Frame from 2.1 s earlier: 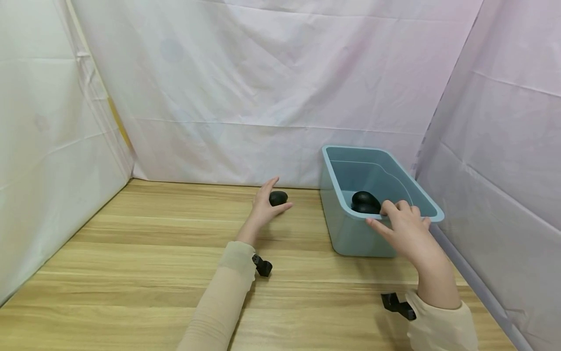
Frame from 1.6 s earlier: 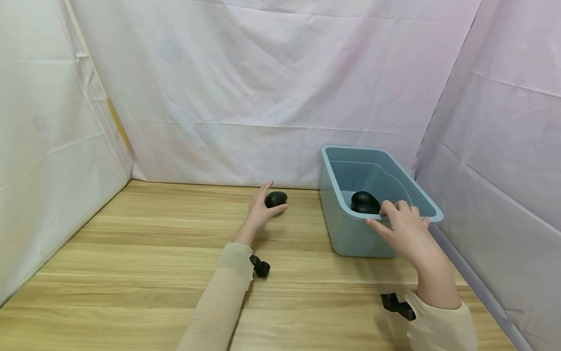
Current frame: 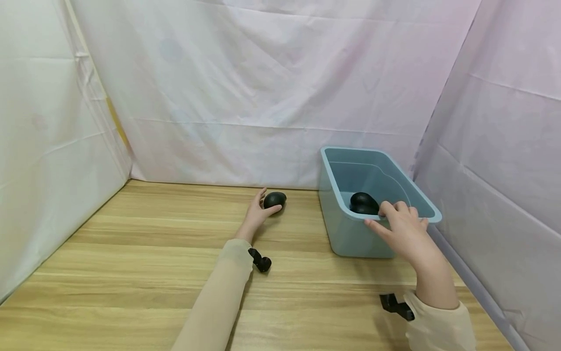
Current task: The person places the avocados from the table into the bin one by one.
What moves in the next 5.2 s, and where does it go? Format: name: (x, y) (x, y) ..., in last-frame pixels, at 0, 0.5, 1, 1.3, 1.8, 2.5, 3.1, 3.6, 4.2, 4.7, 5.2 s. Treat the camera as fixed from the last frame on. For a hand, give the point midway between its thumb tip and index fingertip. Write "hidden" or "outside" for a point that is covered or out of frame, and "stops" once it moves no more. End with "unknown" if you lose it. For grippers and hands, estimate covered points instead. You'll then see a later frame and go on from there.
dark green avocado: (274, 202) (275, 201) (275, 201) (275, 200) (275, 203) (273, 204) (272, 201) (271, 200) (270, 196) (270, 193) (271, 190)

